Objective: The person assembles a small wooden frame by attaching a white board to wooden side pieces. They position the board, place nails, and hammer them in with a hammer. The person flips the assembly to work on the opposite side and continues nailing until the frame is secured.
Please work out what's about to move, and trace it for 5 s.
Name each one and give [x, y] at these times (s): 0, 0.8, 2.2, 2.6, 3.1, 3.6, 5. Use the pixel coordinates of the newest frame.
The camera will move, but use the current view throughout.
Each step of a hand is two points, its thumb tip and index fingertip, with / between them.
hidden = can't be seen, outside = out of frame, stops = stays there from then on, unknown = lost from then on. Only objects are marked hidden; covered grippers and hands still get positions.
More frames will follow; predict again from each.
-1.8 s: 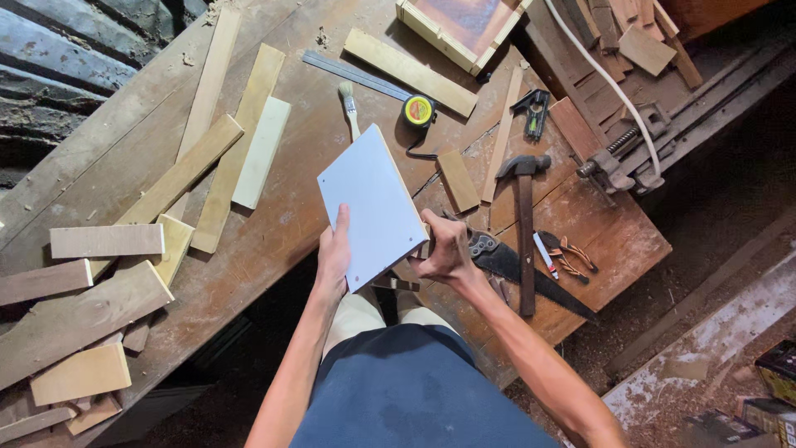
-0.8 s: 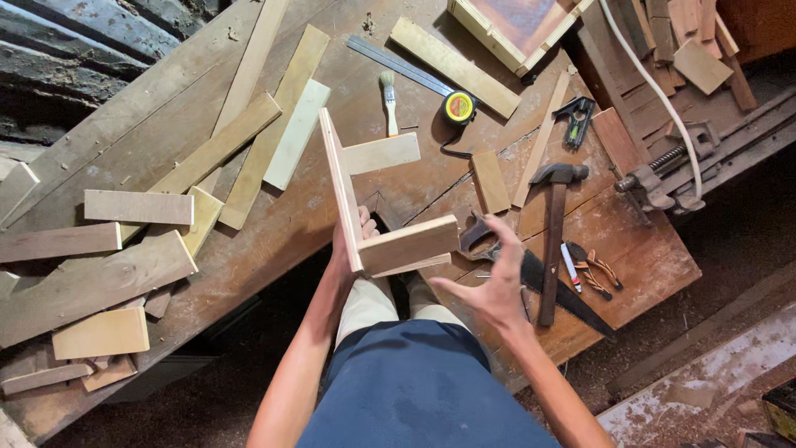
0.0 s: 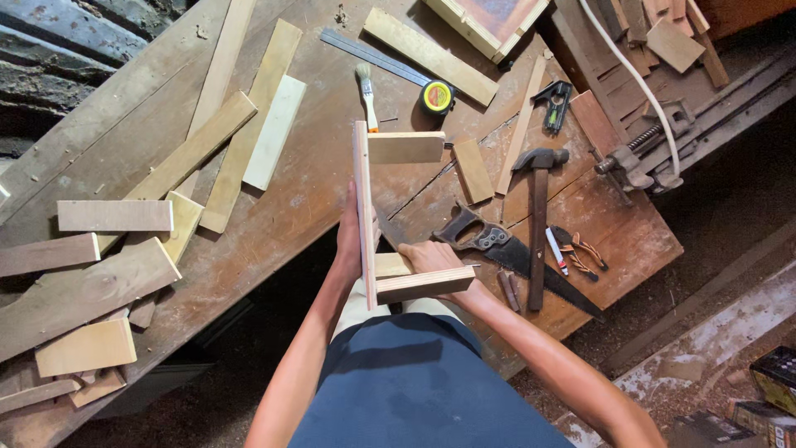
white board with wooden legs: [366, 214] [338, 253] [360, 234] [360, 227] [358, 222] [339, 192] [304, 147]
short wooden leg piece: [473, 171] [471, 160] hidden hidden hidden [401, 159] [383, 129]
left hand: [349, 189]/[365, 220] [317, 212]/[347, 229] [328, 207]/[326, 233] [331, 200]/[329, 234] [331, 195]/[331, 226] [313, 148]/[307, 174] [338, 120]/[308, 88]
right hand: [398, 266]/[406, 261] [468, 180]/[477, 151] [397, 199]/[399, 170] [396, 192]/[398, 172] [399, 188]/[400, 169] [387, 178]/[388, 154] [374, 176]/[389, 148]

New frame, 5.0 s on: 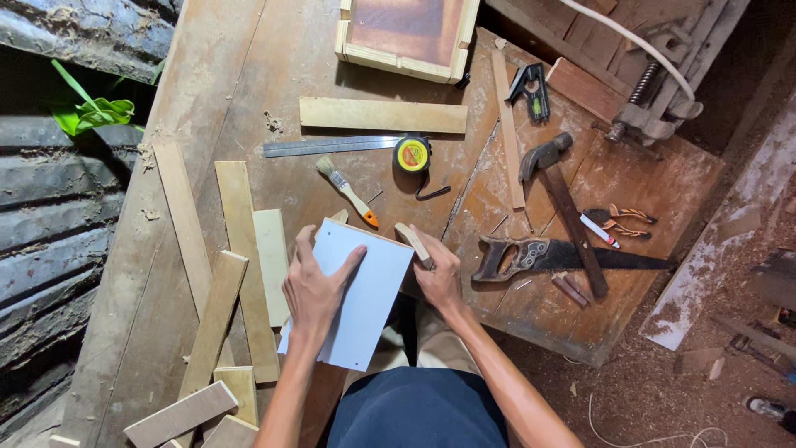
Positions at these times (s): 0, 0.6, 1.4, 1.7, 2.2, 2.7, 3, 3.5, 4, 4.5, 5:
small metal nail: [500, 224] [500, 224] [500, 224] [500, 224] [500, 224] [500, 224] [500, 224] [502, 216] [476, 212] [427, 260] [421, 264]
left hand: [360, 251]/[310, 228] [412, 269]/[385, 234] [417, 270]/[399, 233] [415, 269]/[398, 235] [417, 269]/[399, 235] [419, 272]/[397, 235] [418, 272]/[395, 238] [419, 275]/[393, 244] [411, 273]/[401, 253] stops
right hand: [412, 258]/[412, 227] [415, 262]/[412, 226] [415, 256]/[407, 227] [414, 259]/[405, 229] [412, 256]/[405, 230] [411, 256]/[406, 231] [412, 260]/[406, 231] [493, 220]/[503, 227] [477, 219]/[477, 220] [431, 267]/[432, 257] [428, 271]/[427, 261]

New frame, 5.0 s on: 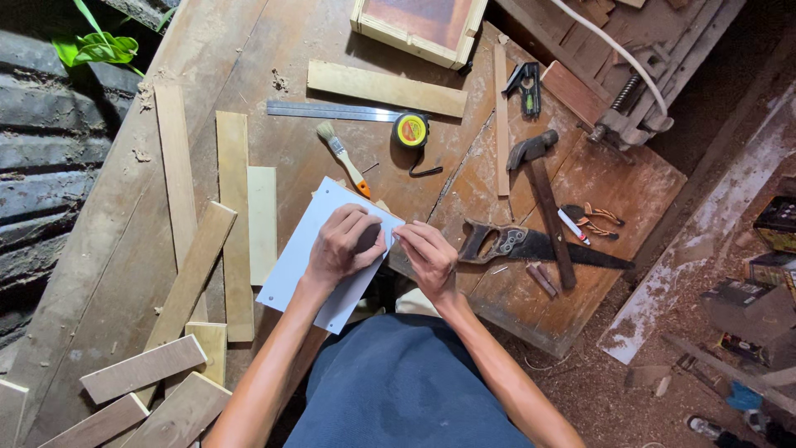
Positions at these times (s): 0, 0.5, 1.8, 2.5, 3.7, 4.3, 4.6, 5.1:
claw hammer with wooden handle: [545, 199] [545, 199] [545, 199] [542, 184] [452, 274] [436, 277] stops
left hand: [381, 236]/[375, 223] [383, 244]/[377, 219] [374, 240]/[386, 225] [378, 241]/[390, 225] [380, 231]/[393, 221] stops
right hand: [401, 240]/[401, 229] [397, 237]/[398, 227] [549, 216]/[571, 204] [530, 194]/[536, 200] [448, 266]/[456, 272] [442, 273]/[456, 286] stops

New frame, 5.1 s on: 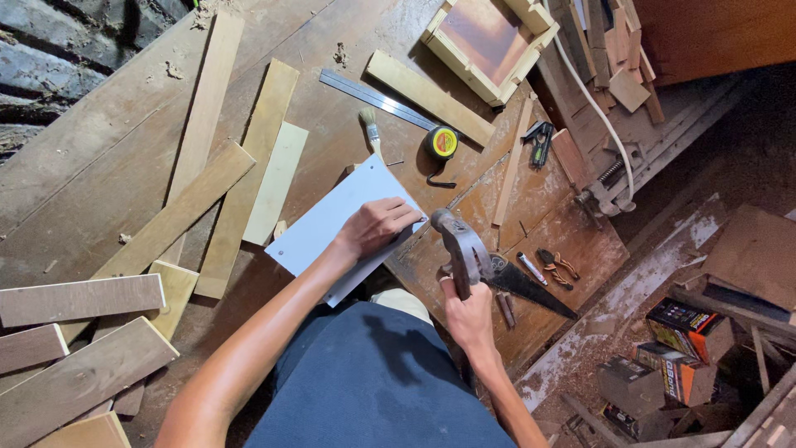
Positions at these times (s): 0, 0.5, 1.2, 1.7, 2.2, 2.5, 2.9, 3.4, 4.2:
claw hammer with wooden handle: [463, 275] [464, 280] [462, 277] [464, 275] [464, 281] [464, 282] [455, 287] stops
left hand: [403, 224]/[416, 216] [401, 223]/[409, 217] [402, 223]/[416, 215] [400, 216]/[416, 210] [392, 219]/[406, 207] [389, 224]/[406, 214] [382, 233]/[402, 223] [392, 234]/[409, 224] [398, 234]/[413, 224]

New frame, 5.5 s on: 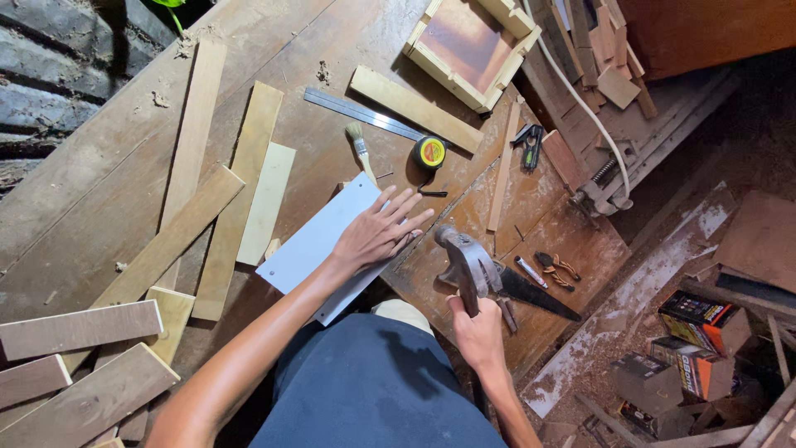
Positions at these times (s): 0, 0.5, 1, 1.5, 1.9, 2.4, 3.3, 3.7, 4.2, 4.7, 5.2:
claw hammer with wooden handle: [470, 292] [453, 282] [460, 285] [500, 310] [491, 302] [478, 301] [456, 294] [456, 289] [452, 286] [451, 285] [468, 293]
left hand: [420, 234]/[434, 205] [412, 231]/[435, 204] [415, 228]/[435, 204] [424, 232]/[424, 200] [419, 229]/[419, 201] [413, 244]/[397, 212] [419, 233]/[406, 202] [414, 237]/[398, 213] stops
right hand: [452, 294]/[458, 311] [439, 284]/[443, 294] [442, 284]/[445, 295] [469, 301]/[480, 322] [464, 298]/[469, 313] [458, 299]/[464, 306] [446, 300]/[450, 312] [445, 295]/[451, 304] [443, 293]/[447, 299] [441, 289]/[445, 291] [448, 293]/[446, 281]

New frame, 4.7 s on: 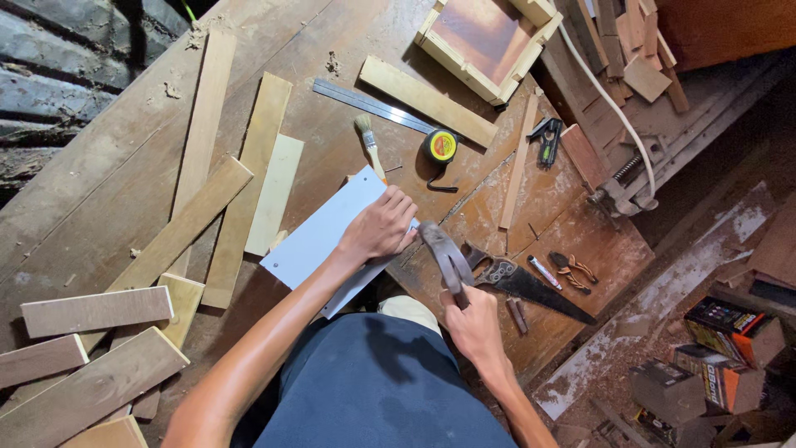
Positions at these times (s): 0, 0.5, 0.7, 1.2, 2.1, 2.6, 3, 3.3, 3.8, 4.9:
white board with wooden legs: [342, 240] [340, 242] [339, 241] [346, 241] [325, 239] stops
claw hammer with wooden handle: [456, 286] [472, 295] [456, 278] [473, 274] [444, 291] [449, 296] [464, 292] [446, 294] [455, 284] [444, 280]
left hand: [415, 233]/[401, 213] [422, 228]/[401, 212] [418, 233]/[404, 215] [425, 227]/[408, 211] [408, 222]/[390, 213] [407, 222]/[388, 212] [405, 222]/[387, 212] [402, 225]/[387, 213] [403, 245]/[386, 204] [402, 239]/[384, 208]
right hand: [446, 290]/[450, 292] [450, 294]/[450, 283] [444, 285]/[449, 294] [458, 284]/[464, 298] [427, 296]/[435, 313] [428, 296]/[429, 289] [430, 293]/[433, 300] [425, 300]/[427, 289] [436, 294]/[441, 313] [430, 293]/[436, 301]

